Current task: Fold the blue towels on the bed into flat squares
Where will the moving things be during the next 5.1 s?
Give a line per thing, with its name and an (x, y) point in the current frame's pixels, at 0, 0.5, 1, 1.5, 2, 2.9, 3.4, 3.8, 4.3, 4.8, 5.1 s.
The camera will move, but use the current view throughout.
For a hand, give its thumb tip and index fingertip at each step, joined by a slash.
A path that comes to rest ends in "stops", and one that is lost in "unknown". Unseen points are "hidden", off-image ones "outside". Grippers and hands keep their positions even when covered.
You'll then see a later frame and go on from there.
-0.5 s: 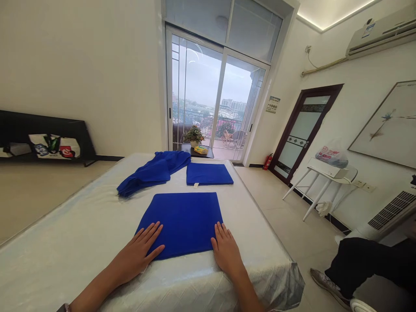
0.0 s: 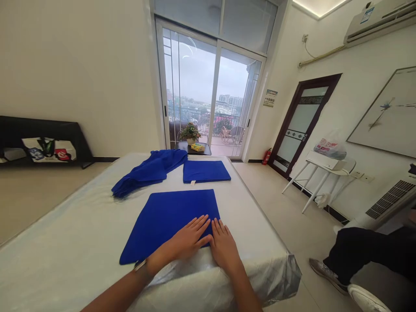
left hand: (208, 239)/(211, 221) (167, 247)/(169, 225) (156, 253)/(151, 229) (156, 253)/(152, 229) (164, 247)/(159, 225) (154, 241)/(152, 221) (153, 243)/(151, 222) (199, 217)/(197, 205) (191, 211)/(189, 200) (163, 208)/(157, 199) (163, 209)/(157, 199)
right hand: (211, 234)/(212, 220) (209, 234)/(211, 220) (209, 234)/(212, 220) (204, 221)/(208, 210) (204, 222)/(211, 210) unknown

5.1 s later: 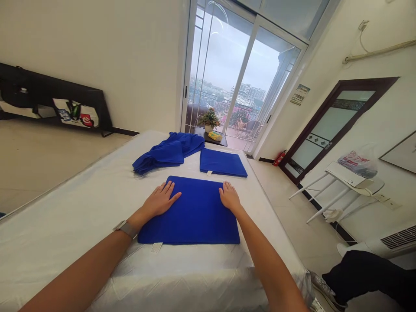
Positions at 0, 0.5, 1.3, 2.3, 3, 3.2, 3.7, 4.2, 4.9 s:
left hand: (180, 195)/(174, 184) (178, 196)/(174, 184) (225, 191)/(222, 185) (186, 185)/(178, 176) (209, 186)/(201, 178) (229, 191)/(230, 186) (207, 189)/(204, 182) (187, 186)/(180, 177) (187, 186)/(180, 177)

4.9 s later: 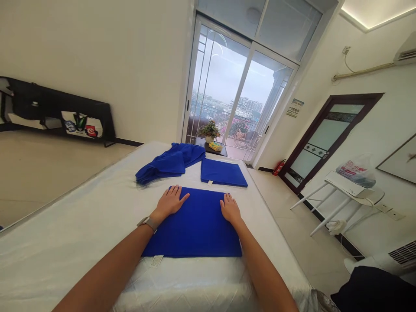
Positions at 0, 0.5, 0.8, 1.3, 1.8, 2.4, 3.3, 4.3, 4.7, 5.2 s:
left hand: (188, 196)/(181, 187) (187, 196)/(180, 187) (194, 196)/(184, 187) (225, 208)/(225, 200) (192, 204)/(188, 193) (191, 204)/(186, 193) (183, 201)/(177, 191) (222, 217)/(219, 205) (183, 214)/(177, 200) (180, 214)/(175, 201)

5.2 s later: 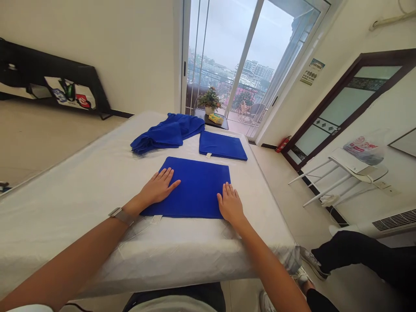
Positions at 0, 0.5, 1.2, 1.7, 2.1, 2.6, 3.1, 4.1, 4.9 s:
left hand: (179, 182)/(173, 171) (195, 191)/(193, 177) (184, 213)/(190, 195) (175, 218)/(181, 205) (199, 218)/(199, 215) (202, 216)/(201, 217) (202, 215)/(201, 218) (183, 212)/(185, 194) (161, 211)/(158, 193)
right hand: (218, 193)/(224, 184) (218, 198)/(223, 188) (218, 198)/(223, 188) (225, 212)/(221, 209) (224, 217)/(222, 215) (225, 217)/(222, 216) (226, 215)/(223, 215) (226, 213)/(226, 202) (217, 192)/(224, 184)

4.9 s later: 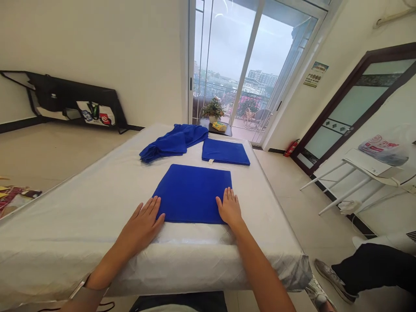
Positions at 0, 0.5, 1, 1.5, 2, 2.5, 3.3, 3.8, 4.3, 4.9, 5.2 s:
left hand: (163, 216)/(161, 198) (229, 203)/(228, 190) (182, 207)/(183, 190) unknown
right hand: (217, 197)/(226, 189) (221, 200)/(226, 190) (219, 198)/(226, 190) (221, 188)/(227, 181) stops

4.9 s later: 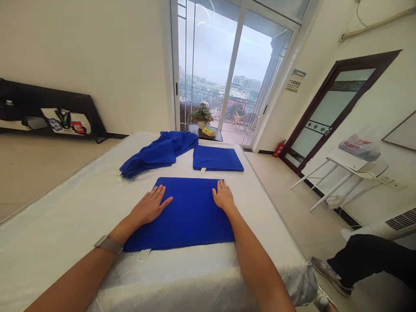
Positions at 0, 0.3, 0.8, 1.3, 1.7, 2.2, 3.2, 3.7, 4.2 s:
left hand: (169, 200)/(165, 188) (168, 200)/(164, 187) (211, 189)/(208, 182) (196, 190)/(198, 183) (177, 185)/(169, 176) (177, 185)/(169, 177) (224, 188)/(224, 180) (179, 185)/(174, 177) (174, 185)/(166, 176)

